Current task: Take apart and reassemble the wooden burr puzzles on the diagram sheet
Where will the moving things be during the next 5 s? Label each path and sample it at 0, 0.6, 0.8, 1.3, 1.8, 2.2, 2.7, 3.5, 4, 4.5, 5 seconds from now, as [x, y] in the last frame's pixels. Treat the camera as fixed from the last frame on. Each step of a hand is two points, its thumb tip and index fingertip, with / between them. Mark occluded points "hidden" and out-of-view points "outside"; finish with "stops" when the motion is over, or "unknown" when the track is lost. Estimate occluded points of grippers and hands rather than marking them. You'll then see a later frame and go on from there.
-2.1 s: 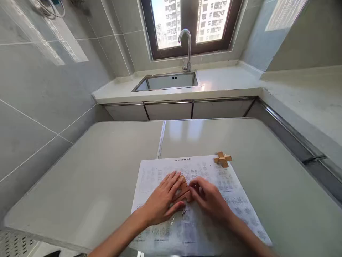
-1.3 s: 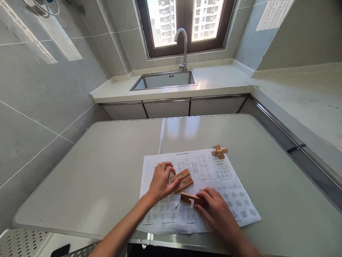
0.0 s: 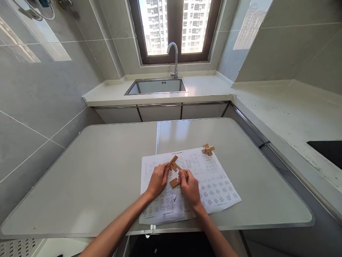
flat wooden piece with long slot: [172, 162] [175, 164] [177, 166] [181, 171] [181, 172] [181, 173] [181, 173] [180, 174] [182, 185] [191, 201] [194, 213]
flat notched wooden piece with dark mark: [178, 168] [179, 170] [179, 171] [179, 172] [179, 173] [179, 173] [180, 174] [178, 174] [178, 183] [185, 197] [190, 203]
left hand: [169, 169]/[173, 165] [171, 173]/[176, 161] [172, 174]/[178, 163] [176, 180]/[183, 169] [176, 180]/[182, 172] [179, 183]/[180, 175] [178, 181]/[180, 178] [174, 180]/[175, 178] [175, 192]/[178, 191] [182, 209]/[188, 208] [185, 220]/[194, 218]
right hand: [181, 170]/[179, 177] [182, 172]/[178, 177] [183, 171]/[179, 178] [185, 172]/[183, 179] [186, 172]/[184, 176] [187, 172]/[184, 175] [186, 172]/[184, 175] [184, 174]/[181, 178] [180, 188]/[177, 195] [190, 204]/[187, 214] [193, 220]/[186, 220]

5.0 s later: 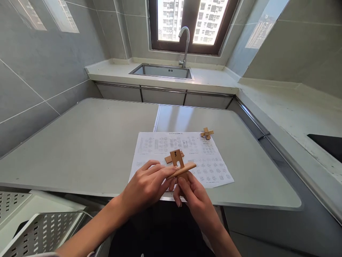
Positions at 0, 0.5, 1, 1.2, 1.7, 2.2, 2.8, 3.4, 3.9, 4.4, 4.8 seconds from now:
flat wooden piece with long slot: [182, 171] [183, 166] [192, 163] [192, 163] [186, 143] [174, 132] [171, 134] [169, 135] hidden hidden hidden
flat notched wooden piece: [170, 158] [170, 158] [175, 156] [175, 155] [165, 133] [156, 133] [164, 132] [167, 136] stops
flat notched wooden piece with dark mark: [179, 163] [182, 160] [190, 159] [191, 158] [185, 138] [173, 128] [169, 131] [165, 132] stops
left hand: [172, 178]/[181, 173] [172, 175]/[174, 164] [173, 161]/[169, 158] [173, 159]/[170, 162] [160, 135]/[161, 141] [155, 125]/[160, 133] [162, 131]/[166, 137] [164, 133]/[170, 135] [164, 134]/[168, 138] [165, 135]/[167, 140] [166, 137]/[167, 139]
right hand: [180, 176]/[172, 180] [182, 170]/[175, 172] [191, 167]/[184, 168] [192, 168]/[184, 168] [186, 146]/[182, 148] [175, 133]/[174, 137] [172, 137]/[170, 140] [171, 140]/[174, 146] stops

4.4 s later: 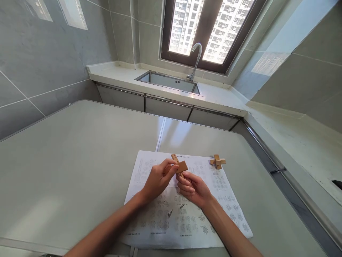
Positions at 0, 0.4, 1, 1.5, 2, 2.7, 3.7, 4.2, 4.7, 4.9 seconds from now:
flat wooden piece with long slot: hidden hidden hidden hidden [180, 168] [182, 177] [199, 156] [205, 157] stops
flat notched wooden piece: [181, 167] [181, 167] [179, 164] [181, 165] [185, 165] [189, 176] [201, 157] [207, 158] stops
flat notched wooden piece with dark mark: [176, 160] [176, 160] [176, 160] [176, 161] [181, 162] [185, 168] [199, 154] [205, 155] [206, 158] [206, 158]
left hand: [177, 165]/[177, 169] [178, 168]/[177, 169] [174, 162]/[174, 168] [176, 162]/[178, 168] [178, 164]/[177, 169] [182, 170]/[180, 175] [173, 156]/[174, 159] [169, 156]/[172, 160] [144, 144]/[144, 148] [139, 145]/[140, 149]
right hand: [182, 172]/[185, 180] [183, 173]/[187, 181] [183, 174]/[182, 178] [183, 174]/[181, 179] [186, 173]/[184, 180] [185, 184]/[185, 195] [198, 159]/[200, 160] [203, 157]/[204, 159] [192, 163]/[192, 164] [191, 164]/[192, 166]

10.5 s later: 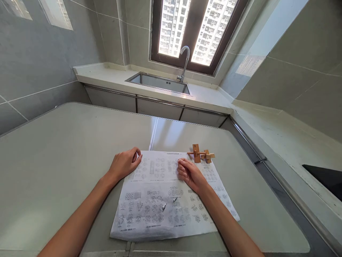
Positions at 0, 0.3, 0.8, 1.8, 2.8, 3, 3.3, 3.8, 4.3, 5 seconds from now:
light wooden notched block: [207, 156] [207, 156] [208, 156] [201, 151] [166, 171] [164, 169] [167, 175] [166, 171] [165, 170] [161, 167]
light wooden notched block: hidden hidden hidden hidden [172, 172] [171, 169] [174, 179] [173, 171] [172, 169] [168, 170]
left hand: [141, 156]/[138, 158] [141, 156]/[138, 158] [142, 156]/[138, 158] [146, 157]/[143, 160] [167, 179]/[172, 166] [167, 180]/[170, 162] [167, 191]/[173, 170] [169, 184]/[169, 161] [170, 182]/[169, 161] [169, 181]/[169, 168]
right hand: [180, 161]/[181, 163] [189, 156]/[189, 162] [214, 154]/[210, 156] [198, 154]/[191, 164] [172, 176]/[169, 188] [171, 174]/[170, 184] [167, 186]/[168, 193] [168, 176]/[172, 176] [168, 175]/[170, 176] [170, 173]/[170, 171]

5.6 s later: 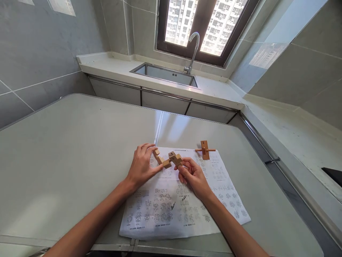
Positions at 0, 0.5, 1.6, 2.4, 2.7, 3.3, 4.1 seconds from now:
light wooden notched block: [159, 157] [152, 152] [150, 149] [150, 149] [150, 149] [150, 149] hidden
left hand: [163, 163]/[159, 149] [155, 159]/[151, 145] [168, 167]/[173, 168] [168, 165]/[169, 167] [169, 166]/[169, 167] [169, 167]/[171, 168] [162, 162]/[159, 167]
right hand: [179, 166]/[177, 162] [180, 164]/[179, 162] [180, 165]/[180, 162] [180, 166]/[178, 164] [180, 168]/[178, 170] [182, 170]/[179, 174] [179, 165]/[183, 171]

